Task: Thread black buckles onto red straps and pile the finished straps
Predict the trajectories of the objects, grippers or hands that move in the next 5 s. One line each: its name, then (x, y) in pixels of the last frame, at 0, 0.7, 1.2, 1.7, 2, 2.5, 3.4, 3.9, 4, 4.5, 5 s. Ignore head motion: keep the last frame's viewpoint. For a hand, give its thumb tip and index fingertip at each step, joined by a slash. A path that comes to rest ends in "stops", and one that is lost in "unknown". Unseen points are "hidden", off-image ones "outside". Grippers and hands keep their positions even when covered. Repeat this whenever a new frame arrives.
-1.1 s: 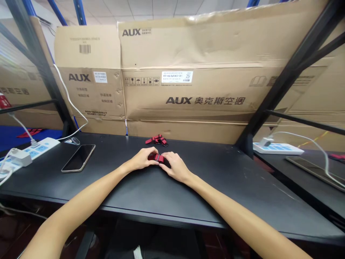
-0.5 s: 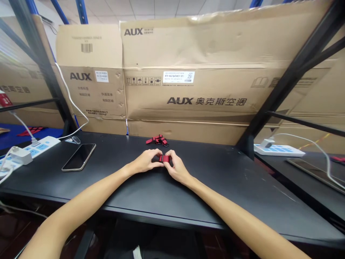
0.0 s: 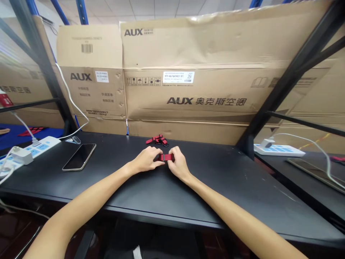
red strap: (167, 158) (163, 157) (160, 152) (162, 160) (165, 161) (158, 163) (139, 155) (126, 150) stops
red strap: (152, 140) (152, 140) (152, 140) (152, 140) (152, 140) (152, 140) (152, 140) (152, 140) (152, 140) (154, 148) (160, 150)
black slider buckle: (162, 158) (154, 157) (150, 149) (158, 156) (160, 156) (161, 162) hidden hidden hidden hidden hidden
left hand: (163, 164)/(162, 155) (156, 163)/(155, 155) (152, 153)/(152, 148) (160, 162)/(161, 154) (158, 156)/(160, 152) (157, 159)/(158, 153) (143, 155)/(141, 153) (153, 150)/(151, 139) (155, 150)/(152, 138) (155, 149)/(154, 145) (164, 156)/(162, 149)
right hand: (170, 159)/(169, 157) (175, 159)/(173, 157) (174, 158)/(171, 156) (164, 163)/(162, 154) (161, 165)/(160, 155) (160, 165)/(161, 158) (172, 159)/(172, 158) (173, 157)/(173, 157) (172, 157)/(173, 157) (177, 150)/(177, 151) (163, 153)/(161, 150)

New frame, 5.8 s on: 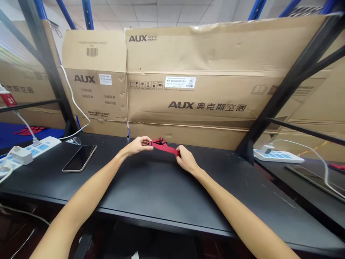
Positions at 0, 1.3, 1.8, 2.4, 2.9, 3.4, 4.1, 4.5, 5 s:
red strap: (164, 148) (166, 159) (155, 160) (159, 160) (131, 152) (135, 149) (130, 154) stops
red strap: (164, 144) (164, 144) (164, 144) (164, 144) (164, 144) (164, 144) (163, 150) (159, 158) (166, 157)
black slider buckle: (151, 144) hidden (162, 160) (163, 159) hidden hidden hidden hidden hidden
left hand: (153, 148)/(152, 144) (164, 161)/(165, 154) (154, 160)/(155, 158) (160, 160)/(156, 163) (137, 148)/(131, 150) (139, 151)/(134, 148) (154, 157)/(154, 150) (162, 164)/(164, 158) (167, 162)/(166, 156)
right hand: (179, 155)/(177, 154) (160, 163)/(159, 151) (162, 165)/(161, 157) (163, 164)/(162, 157) (172, 161)/(174, 159) (175, 162)/(175, 158) (164, 162)/(164, 156) (164, 162)/(162, 160) (168, 159)/(170, 157)

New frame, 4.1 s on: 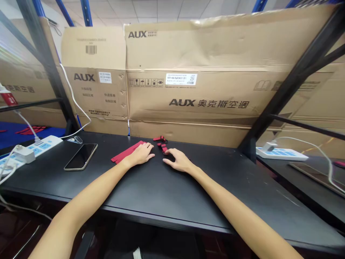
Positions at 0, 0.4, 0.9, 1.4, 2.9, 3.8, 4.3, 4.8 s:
red strap: (164, 148) (160, 156) (167, 155) (170, 152) (167, 160) (159, 156) (160, 156) (135, 152)
left hand: (155, 155)/(155, 149) (163, 163)/(166, 156) (168, 160)/(167, 155) (166, 157)/(164, 150) (164, 162)/(160, 160) (158, 157)/(154, 160) (158, 155)/(156, 157) (139, 149)/(132, 147)
right hand: (165, 160)/(165, 154) (165, 160)/(163, 158) (169, 157)/(171, 155) (175, 155)/(173, 152) (162, 164)/(160, 153) (165, 160)/(165, 154) (167, 159)/(168, 154) (175, 158)/(175, 155)

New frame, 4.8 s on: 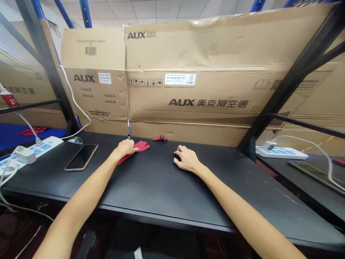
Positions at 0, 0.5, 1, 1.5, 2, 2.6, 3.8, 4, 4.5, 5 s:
red strap: (137, 145) (137, 145) (135, 144) (131, 156) (131, 159) (133, 152) (126, 150) stops
red strap: (141, 145) (140, 145) (138, 147) (134, 155) (134, 158) (134, 152) (128, 151) stops
red strap: (135, 152) (136, 152) (135, 153) (137, 154) (137, 154) (136, 152) (126, 151) stops
red strap: (158, 138) (158, 138) (158, 138) (158, 138) (158, 138) (158, 138) (158, 138) (160, 144) (163, 157) (165, 153)
left hand: (138, 149)/(132, 147) (138, 149)/(134, 146) (135, 149)/(133, 148) (135, 145)/(132, 144) (137, 148)/(134, 147) (138, 154)/(137, 151) (161, 148)/(157, 141) (161, 152)/(158, 147) (165, 161)/(164, 154) (165, 158)/(164, 153)
right hand: (175, 158)/(175, 155) (171, 156)/(175, 154) (171, 156)/(173, 153) (172, 156)/(173, 153) (171, 156)/(173, 153) (172, 156)/(172, 153) (167, 156)/(167, 157) (169, 156)/(168, 154) (166, 159)/(164, 158) (167, 155)/(168, 154)

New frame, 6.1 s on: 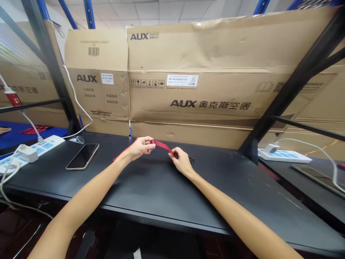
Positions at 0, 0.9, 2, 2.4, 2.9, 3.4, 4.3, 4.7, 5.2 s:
red strap: (163, 145) (163, 152) (157, 157) (156, 163) (129, 151) (130, 149) (128, 150) stops
black slider buckle: (153, 142) (154, 148) (164, 158) (161, 162) hidden hidden hidden hidden hidden
left hand: (156, 146)/(154, 144) (155, 148)/(148, 151) (155, 154)/(148, 159) (160, 163)/(157, 167) (137, 143)/(132, 144) (135, 147)/(132, 144) (156, 163)/(155, 149) unknown
right hand: (170, 153)/(172, 155) (173, 158)/(169, 155) (164, 162)/(163, 155) (161, 167)/(160, 159) (173, 159)/(173, 154) (171, 158)/(171, 154) (160, 168)/(159, 155) (163, 164)/(163, 152) (163, 165)/(164, 153)

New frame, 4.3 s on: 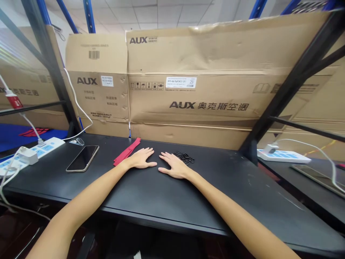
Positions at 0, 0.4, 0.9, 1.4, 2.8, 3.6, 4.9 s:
red strap: (128, 152) (128, 152) (128, 152) (128, 152) (136, 152) (143, 166) (154, 166)
black buckle: hidden hidden hidden hidden hidden (189, 154) (166, 159)

